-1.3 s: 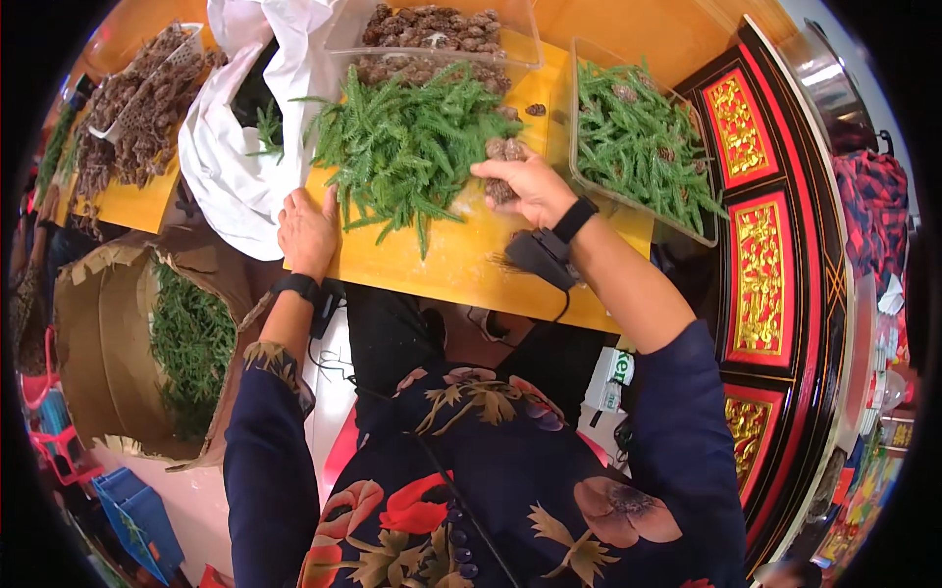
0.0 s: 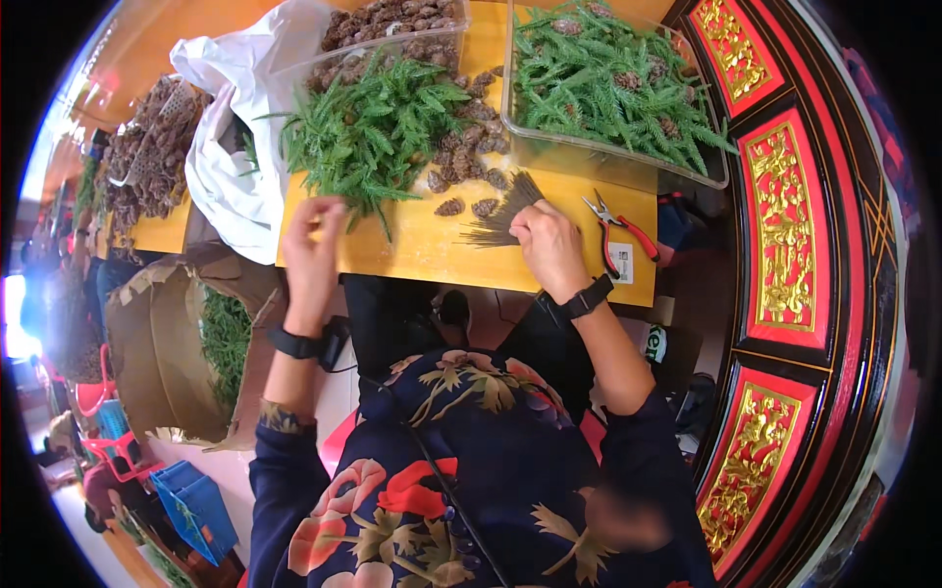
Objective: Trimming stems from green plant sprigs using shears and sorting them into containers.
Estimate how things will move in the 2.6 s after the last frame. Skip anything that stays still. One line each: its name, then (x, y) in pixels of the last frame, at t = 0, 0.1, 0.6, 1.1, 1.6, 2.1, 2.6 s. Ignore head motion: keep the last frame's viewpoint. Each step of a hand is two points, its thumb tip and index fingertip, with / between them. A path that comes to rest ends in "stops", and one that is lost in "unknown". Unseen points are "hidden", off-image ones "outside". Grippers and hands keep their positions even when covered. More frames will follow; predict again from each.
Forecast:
small brown pine cone: (450, 207) (450, 207) (440, 211) (431, 215) (442, 225) (452, 224) hidden
left hand: (337, 212)/(337, 203) (393, 215)/(396, 204) (446, 222)/(447, 214) (437, 226)/(431, 206) (454, 229)/(457, 215) (462, 214)/(462, 210) (447, 212)/(445, 212)

